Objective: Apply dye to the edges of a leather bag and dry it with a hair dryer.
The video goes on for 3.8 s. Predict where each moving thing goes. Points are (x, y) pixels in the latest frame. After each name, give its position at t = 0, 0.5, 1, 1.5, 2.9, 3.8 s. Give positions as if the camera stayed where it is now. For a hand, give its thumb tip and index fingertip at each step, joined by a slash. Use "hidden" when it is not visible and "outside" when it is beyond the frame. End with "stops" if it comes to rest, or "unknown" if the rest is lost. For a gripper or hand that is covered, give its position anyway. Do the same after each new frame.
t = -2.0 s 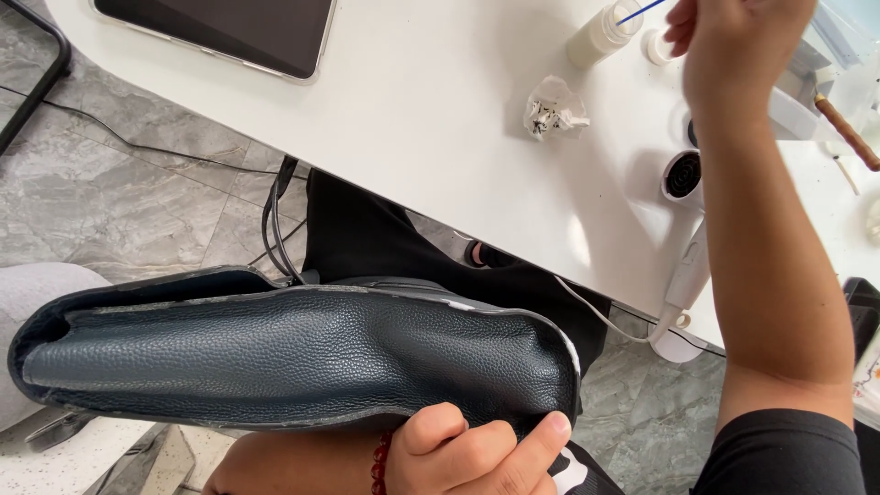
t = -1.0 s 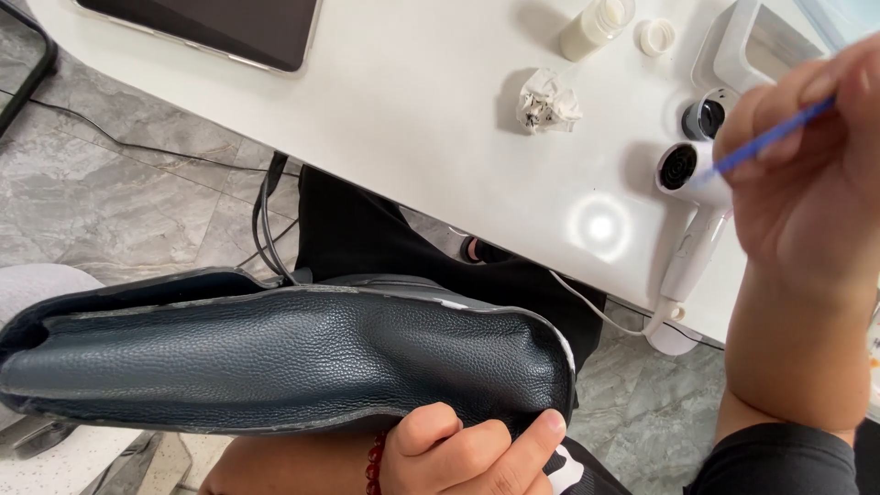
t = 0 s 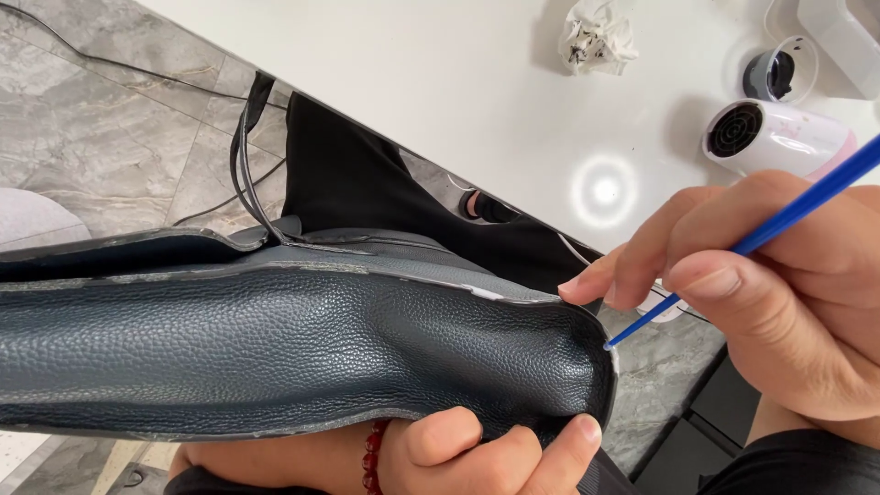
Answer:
blue paintbrush: (797, 209) (793, 243) (783, 264) (778, 265) (783, 267) (802, 263)
left hand: (566, 465)/(560, 441) (557, 435)/(557, 443) (556, 436)/(552, 443) (555, 439)/(550, 446) (541, 430)/(549, 439) (556, 449)/(552, 447)
right hand: (701, 257)/(661, 271) (685, 267)/(673, 292) (680, 284)/(658, 296) (675, 279)/(659, 297) (677, 289)/(662, 300) (719, 267)/(694, 296)

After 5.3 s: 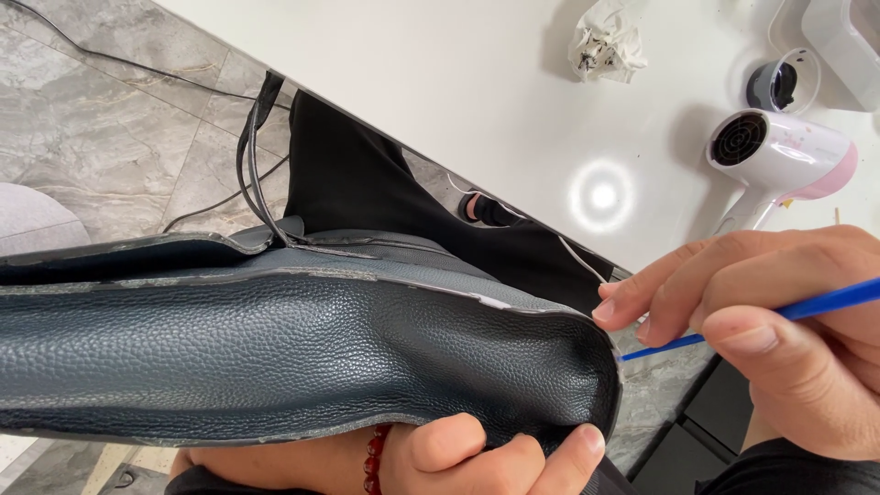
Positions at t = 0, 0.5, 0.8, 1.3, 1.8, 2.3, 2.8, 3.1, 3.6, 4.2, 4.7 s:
dark leather bag: (305, 348) (303, 350) (307, 352) (325, 339) (327, 335) (325, 340) (320, 352) (314, 349) (306, 351) stops
blue paintbrush: (832, 300) (867, 321) (850, 353) (840, 348) (827, 354) (829, 385) (830, 408) (833, 413) (829, 416) (829, 419) (831, 423)
left hand: (562, 456)/(561, 454) (564, 462)/(570, 449) (545, 477)/(544, 464) (547, 473)/(539, 467) (554, 451)/(551, 459) (563, 437)/(562, 461) (561, 440)/(570, 462) (561, 440)/(569, 464) (556, 426)/(566, 463) (551, 421)/(563, 460) (551, 436)/(560, 461)
right hand: (731, 302)/(707, 329) (770, 323)/(723, 333) outside/(849, 333) (848, 372)/(764, 345) (834, 378)/(742, 344) (832, 401)/(749, 368) (835, 418)/(748, 385) (841, 419)/(748, 385) (847, 424)/(745, 395) (840, 423)/(746, 395) (841, 439)/(756, 399)

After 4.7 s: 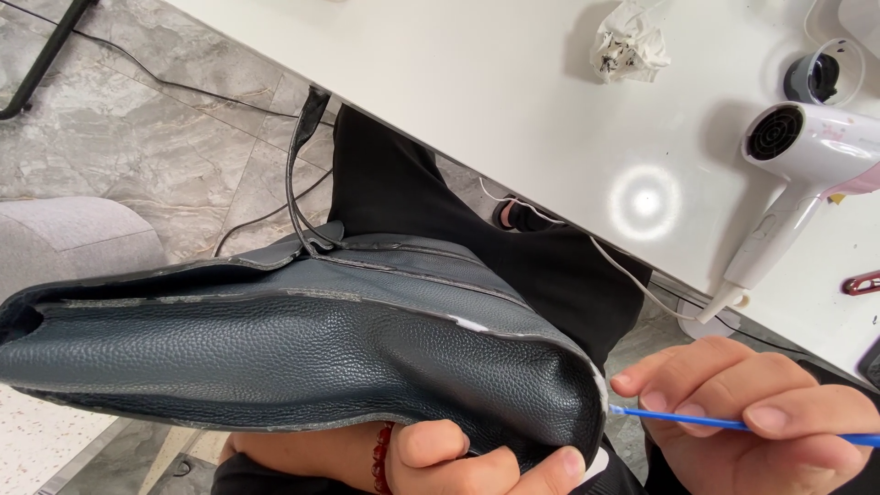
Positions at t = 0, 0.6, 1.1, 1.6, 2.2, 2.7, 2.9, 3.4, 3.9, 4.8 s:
blue paintbrush: (844, 439) (834, 443) (828, 449) (826, 445) (827, 445) (829, 451) (830, 447) (828, 450) (829, 455) (832, 446)
right hand: (855, 456)/(763, 410) (819, 441)/(750, 407) (804, 436)/(752, 409) (796, 429)/(746, 403) (799, 431)/(750, 405) stops

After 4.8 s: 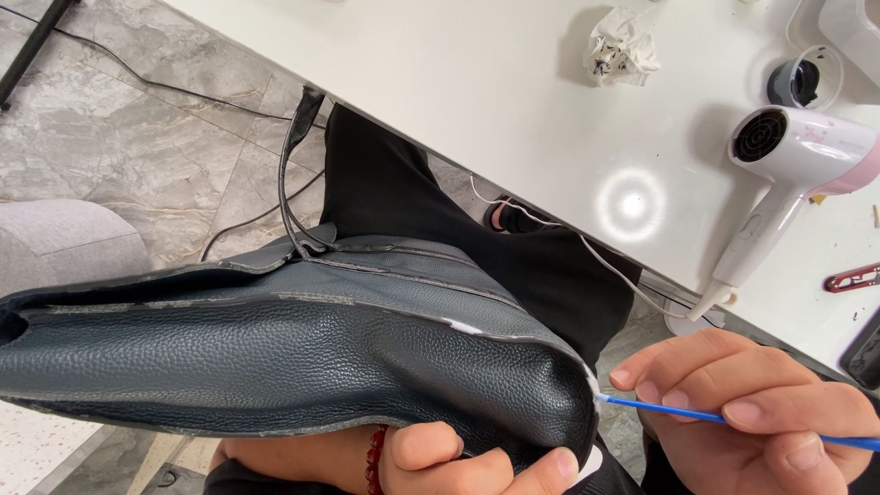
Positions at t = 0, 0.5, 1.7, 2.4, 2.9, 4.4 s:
blue paintbrush: (822, 439) (827, 434) (835, 366) (820, 413) (821, 421) (830, 431)
left hand: (535, 438)/(543, 466) (546, 441)/(549, 465) (552, 450)/(558, 453) (555, 442)/(555, 451) (547, 436)/(552, 457) (553, 440)/(556, 457)
right hand: (795, 428)/(742, 402) (800, 425)/(747, 398) (863, 389)/(750, 356) (763, 412)/(695, 386) (769, 421)/(700, 388) (785, 416)/(709, 394)

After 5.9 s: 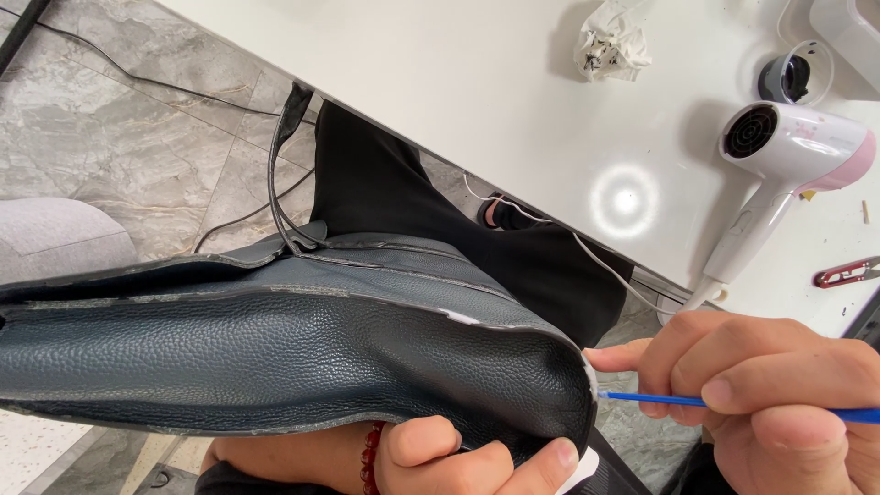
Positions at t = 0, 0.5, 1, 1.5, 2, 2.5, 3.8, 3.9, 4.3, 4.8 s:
dark leather bag: (294, 348) (300, 344) (305, 339) (308, 333) (310, 331) (301, 337) (290, 342) (289, 343) (284, 345) (329, 333)
blue paintbrush: (842, 414) (853, 400) (850, 410) (848, 399) (851, 409) (848, 405) (826, 435) (826, 442) (852, 367) (813, 446)
left hand: (550, 451)/(551, 455) (546, 445)/(541, 457) (547, 440)/(546, 452) (559, 445)/(538, 456) (542, 441)/(533, 455) (536, 446)/(535, 450) (546, 453)/(538, 462) (547, 456)/(539, 461) (545, 473)/(526, 472) (556, 441)/(504, 479)
right hand: (801, 408)/(712, 381) (813, 396)/(724, 371) (790, 388)/(720, 383) (795, 383)/(722, 375) (798, 393)/(722, 380) (809, 401)/(721, 380) (779, 422)/(702, 392) (782, 426)/(704, 395) (872, 394)/(754, 361) (843, 459)/(747, 424)

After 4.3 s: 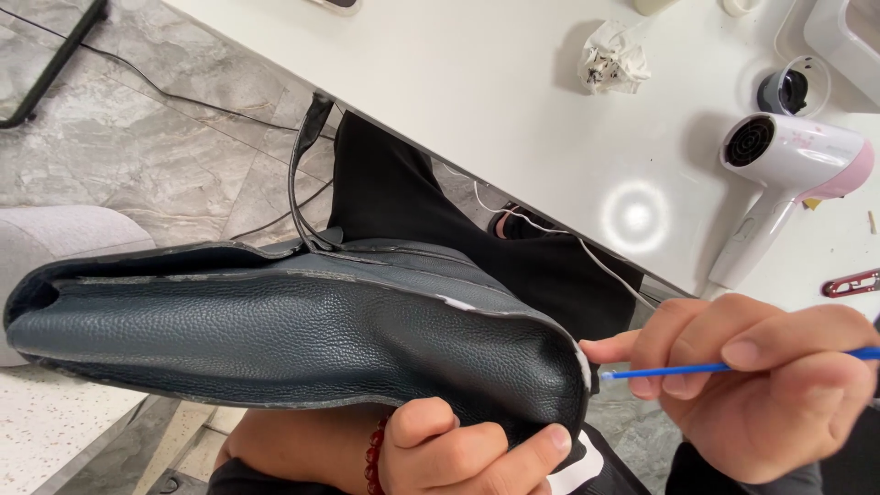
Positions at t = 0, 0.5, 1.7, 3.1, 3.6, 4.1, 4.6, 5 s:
dark leather bag: (305, 333) (357, 324) (365, 326) (357, 327) (352, 329) (374, 361) (372, 401) (372, 401)
blue paintbrush: (842, 356) (813, 440) (791, 454) (781, 390) (781, 390) (771, 367) outside outside
left hand: (546, 457)/(528, 458) (558, 432)/(507, 466) (562, 427)/(511, 467) (567, 441)/(536, 458) (559, 420)/(508, 476) (560, 433)/(545, 488) outside (542, 481)/outside
right hand: (861, 382)/(748, 353) (846, 455)/(746, 417) (816, 472)/(725, 426) (811, 407)/(730, 373) (808, 405)/(725, 372) (812, 383)/(735, 352) outside/(829, 185) (870, 23)/(817, 49)

